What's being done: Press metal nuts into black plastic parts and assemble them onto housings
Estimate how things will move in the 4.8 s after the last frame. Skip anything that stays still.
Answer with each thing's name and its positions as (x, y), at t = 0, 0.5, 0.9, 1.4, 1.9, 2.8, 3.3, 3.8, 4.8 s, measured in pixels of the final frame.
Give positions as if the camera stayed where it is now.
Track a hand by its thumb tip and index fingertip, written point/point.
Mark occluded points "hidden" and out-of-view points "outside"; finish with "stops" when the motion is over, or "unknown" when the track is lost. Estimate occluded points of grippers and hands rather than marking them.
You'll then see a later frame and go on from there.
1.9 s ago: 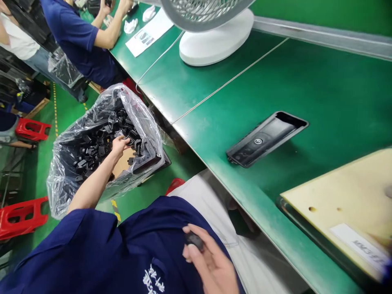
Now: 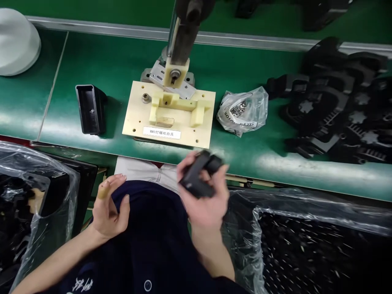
black curved plastic bracket: (196, 174) (177, 107) (177, 105) (182, 110) (179, 109) (182, 111) (182, 113) (180, 106) (180, 106)
black plastic knob: (213, 165) (165, 107) (164, 109) (169, 112) (167, 110) (167, 113) (167, 114) (165, 109) (165, 109)
small metal nut: hidden hidden hidden hidden hidden hidden (271, 107) (182, 176) (168, 171)
left hand: (126, 194)/(107, 181) (122, 188)/(111, 174) (137, 130)/(145, 119) (170, 120)/(169, 97) (169, 117)/(165, 92) (164, 123)/(169, 106) (164, 121)/(167, 103) (179, 176)/(180, 163) (175, 171)/(170, 158)
right hand: (222, 164)/(196, 152) (163, 119)/(164, 97) (168, 117)/(164, 96) (189, 126)/(189, 99) (180, 122)/(177, 102) (245, 114)/(241, 112) (282, 101)/(274, 105) (184, 181)/(175, 186) (171, 172)/(166, 171)

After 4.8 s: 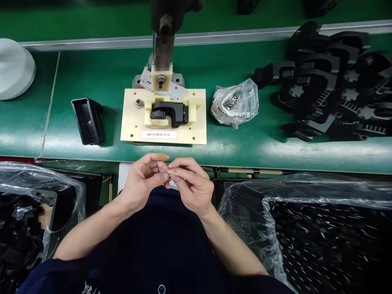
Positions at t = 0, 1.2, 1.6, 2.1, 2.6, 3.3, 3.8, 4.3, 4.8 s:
small metal nut: (168, 172) (164, 171) (160, 97) (157, 92) stops
left hand: (174, 172)/(168, 159) (165, 172)/(162, 159) (153, 99)/(143, 81) (159, 95)/(149, 64) (158, 94)/(143, 54) (162, 92)/(148, 52) (163, 90)/(148, 51) (163, 92)/(150, 46) (166, 90)/(150, 45)
right hand: (171, 173)/(165, 173) (167, 171)/(166, 175) (163, 97)/(158, 98) (162, 93)/(156, 93) (162, 88)/(164, 98) (162, 88)/(163, 99) (161, 86)/(162, 97) (159, 87)/(162, 98) (163, 84)/(161, 96)

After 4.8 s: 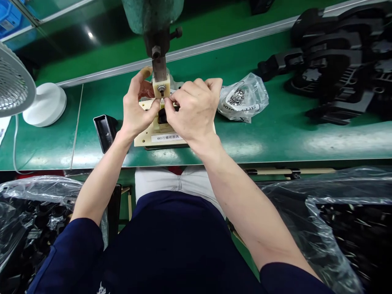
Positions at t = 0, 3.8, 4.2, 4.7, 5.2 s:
black curved plastic bracket: (173, 107) (173, 107) (181, 107) (246, 245) (207, 235)
black rectangular plastic housing: (105, 132) (114, 136) (96, 172) (133, 229) (131, 218)
left hand: (168, 98)/(151, 68) (112, 131)/(118, 134) (85, 164)/(114, 156) (123, 210)/(155, 214) (142, 225)/(150, 215)
right hand: (165, 94)/(165, 104) (183, 100)/(186, 90) (179, 107)/(181, 107) (220, 271)/(229, 260) unknown

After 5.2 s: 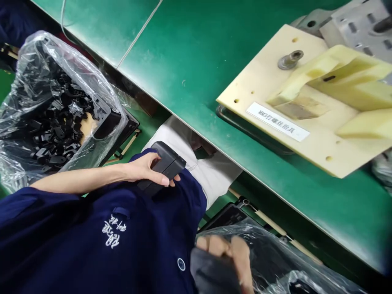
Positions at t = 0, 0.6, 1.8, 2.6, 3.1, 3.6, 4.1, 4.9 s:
black curved plastic bracket: (203, 223) (176, 190) (164, 183) (171, 176) (167, 177) (160, 178) (160, 177) (194, 161)
black rectangular plastic housing: (162, 167) (155, 179) (151, 182) (156, 176) (154, 176) (168, 162) (168, 156) (169, 156)
left hand: (171, 183)/(175, 176) (175, 170)/(166, 175) (169, 170)/(157, 176) (171, 166)/(165, 173) (171, 162)/(164, 173) (183, 157)/(168, 159) (184, 147)/(167, 154) (179, 142)/(171, 148)

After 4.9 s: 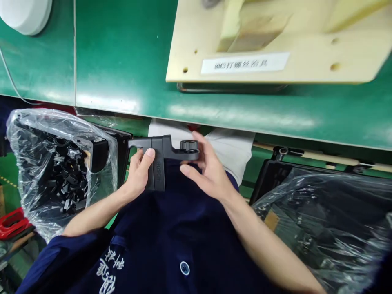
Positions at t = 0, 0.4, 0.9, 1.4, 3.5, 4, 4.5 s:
black plastic knob: (189, 146) outside hidden hidden hidden hidden hidden
black rectangular plastic housing: (154, 162) (265, 142) hidden hidden hidden hidden hidden
left hand: (153, 145)/(156, 151) (185, 165)/(195, 136) (154, 100)/(153, 88) (156, 100)/(157, 88) unknown
right hand: (175, 167)/(178, 142) (244, 186)/(238, 155) unknown

